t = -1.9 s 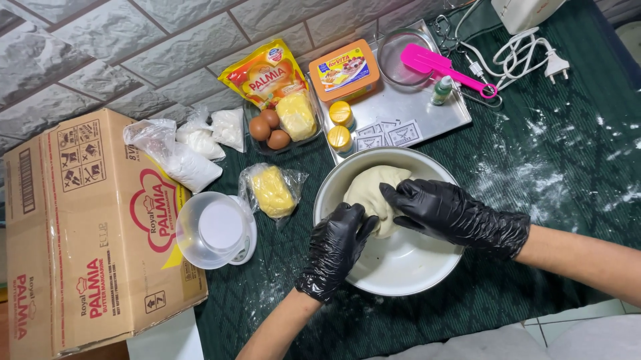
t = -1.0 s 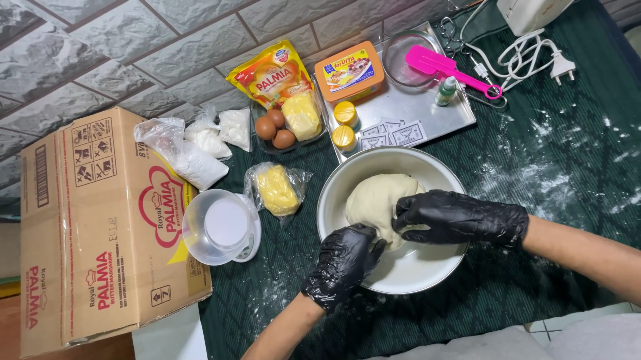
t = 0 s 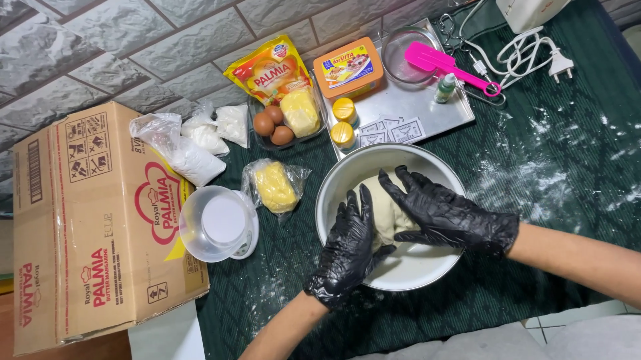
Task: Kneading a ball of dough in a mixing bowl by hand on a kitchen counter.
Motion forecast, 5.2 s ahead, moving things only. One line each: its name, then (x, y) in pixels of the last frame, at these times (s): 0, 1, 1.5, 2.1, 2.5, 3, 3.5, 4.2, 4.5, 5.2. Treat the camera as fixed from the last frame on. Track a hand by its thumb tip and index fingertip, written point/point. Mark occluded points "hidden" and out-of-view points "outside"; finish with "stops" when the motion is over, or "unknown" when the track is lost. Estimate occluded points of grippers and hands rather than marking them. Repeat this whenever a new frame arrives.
ball of pale dough: (386, 208) (387, 214) (386, 220) (386, 221) (386, 223) (391, 219) stops
left hand: (398, 250)/(369, 187) (395, 229)/(372, 178) (379, 221)/(381, 197) (387, 241)/(375, 196) (375, 228)/(373, 199) (370, 222)/(368, 207) (362, 244)/(363, 233) (369, 237)/(367, 227) (366, 226)/(369, 214) (361, 214)/(366, 190)
right hand: (396, 241)/(380, 180) (381, 220)/(367, 176) (377, 217)/(373, 190) (401, 225)/(387, 189) (390, 218)/(399, 205) (387, 202)/(399, 186) (384, 199)/(398, 178) (396, 206)/(396, 182) (395, 197)/(393, 173) (397, 199)/(396, 170)

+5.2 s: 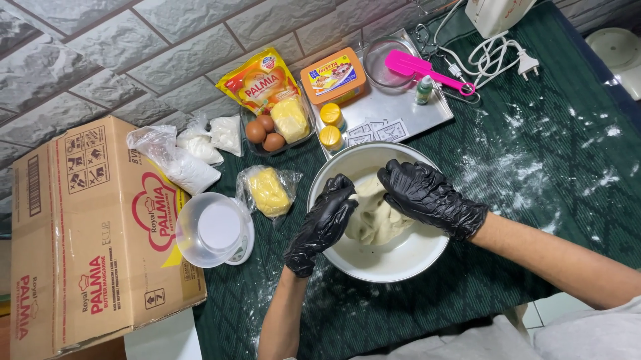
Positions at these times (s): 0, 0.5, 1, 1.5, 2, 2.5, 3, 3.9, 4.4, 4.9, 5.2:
left hand: (350, 209)/(354, 187) (344, 190)/(343, 177) (369, 199)/(364, 191) (369, 201)/(362, 191) (369, 198)/(362, 185) (358, 197)/(356, 202) (358, 179)/(356, 184) (368, 178)/(366, 169) (367, 188)/(360, 189) (361, 209)/(360, 200) (369, 198)/(368, 190)
right hand: (384, 195)/(381, 168) (381, 201)/(390, 191) (382, 189)/(387, 192) (384, 164)/(391, 183) (390, 156)/(393, 172) (380, 184)/(377, 178) (380, 187)/(381, 172) (382, 194)/(383, 181) (384, 196)/(378, 180) (386, 206)/(378, 188) (383, 196)/(377, 183)

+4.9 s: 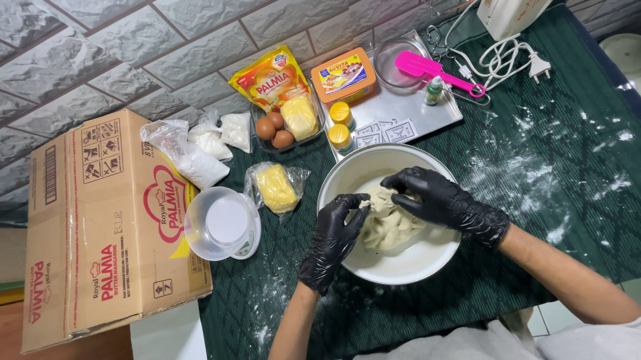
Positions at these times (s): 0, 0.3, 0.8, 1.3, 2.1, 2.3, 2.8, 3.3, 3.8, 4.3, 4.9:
ball of pale dough: (389, 218) (390, 217) (390, 216) (390, 216) (391, 215) (387, 213) (385, 206) (384, 208) (381, 202) (382, 206) (389, 219)
left hand: (367, 205)/(366, 197) (376, 194)/(374, 186) (370, 198)/(362, 194) (380, 202)/(365, 218) (372, 199)/(376, 192) (384, 234)/(375, 194) (393, 241)/(363, 179) (389, 214)/(370, 194) (385, 236)/(365, 177) (353, 215)/(357, 186) (374, 227)/(361, 199)
right hand: (391, 204)/(384, 186) (389, 193)/(384, 179) (389, 208)/(378, 176) (386, 215)/(379, 184) (396, 194)/(383, 182) (398, 213)/(383, 182) (391, 236)/(369, 183) (377, 213)/(376, 191) (385, 209)/(368, 178) (409, 213)/(387, 172) (398, 207)/(391, 178)

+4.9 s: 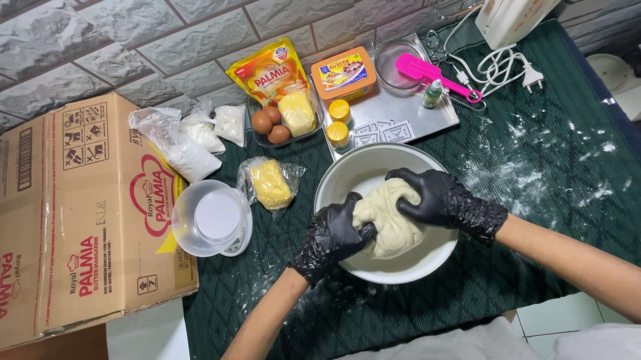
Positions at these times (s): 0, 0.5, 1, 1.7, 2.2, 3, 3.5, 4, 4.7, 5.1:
ball of pale dough: (389, 218) (383, 205) (375, 193) (384, 209) (380, 199) (380, 196) (378, 196) (383, 203) (379, 199) (387, 206)
left hand: (374, 225)/(361, 197) (368, 202)/(351, 196) (383, 223)/(352, 169) (380, 205)/(354, 178) (381, 233)/(364, 170) (385, 226)/(362, 182) (381, 227)/(365, 179) (379, 208)/(368, 188) (383, 213)/(370, 178) (380, 191)/(379, 174)
right hand: (398, 206)/(391, 177) (396, 213)/(394, 177) (384, 224)/(362, 171) (383, 219)/(378, 174) (390, 229)/(368, 172) (395, 215)/(380, 178) (395, 226)/(376, 179) (380, 206)/(376, 185) (384, 214)/(376, 179) (385, 191)/(387, 178)

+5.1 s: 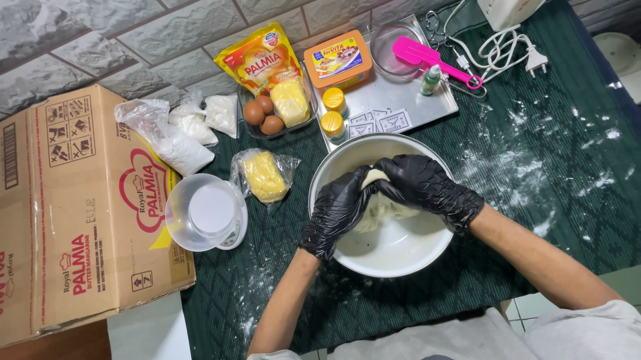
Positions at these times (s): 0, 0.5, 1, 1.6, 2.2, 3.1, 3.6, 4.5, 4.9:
ball of pale dough: (382, 200) (385, 221) (382, 222) (378, 203) (382, 198) (370, 187) (371, 176) (362, 181) (375, 177)
left hand: (374, 185)/(373, 167) (374, 183)/(366, 173) (382, 264)/(368, 184) (376, 222)/(359, 167) (381, 227)/(374, 184) (375, 223)/(367, 179) (364, 202)/(360, 161) (369, 234)/(362, 198) (367, 219)/(363, 183)
right hand: (379, 184)/(382, 171) (373, 189)/(372, 168) (392, 251)/(369, 182) (368, 216)/(375, 182) (387, 224)/(392, 197) (377, 202)/(380, 168) (384, 179)/(385, 159) (370, 158)/(375, 152) (382, 205)/(374, 171)

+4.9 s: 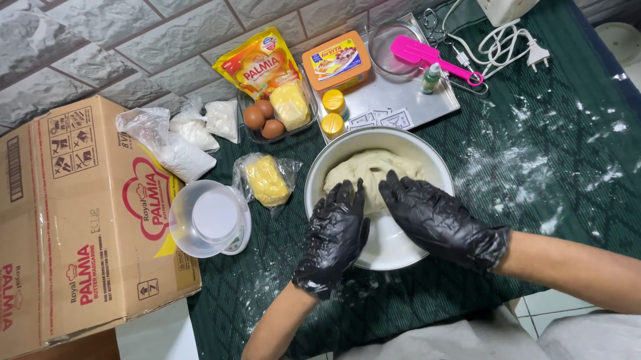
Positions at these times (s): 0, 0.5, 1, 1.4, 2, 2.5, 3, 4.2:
left hand: (367, 223)/(363, 187) (365, 220)/(363, 191) (363, 241)/(372, 209) (363, 226)/(361, 194) (362, 208)/(360, 185) (373, 236)/(371, 211) (363, 224)/(362, 196) (369, 229)/(365, 215)
right hand: (382, 208)/(373, 174) (380, 224)/(372, 200) (373, 205)/(372, 187) (383, 208)/(373, 188) (382, 197)/(366, 183) (370, 184)/(365, 173) (381, 197)/(364, 177) (365, 178)/(367, 170)

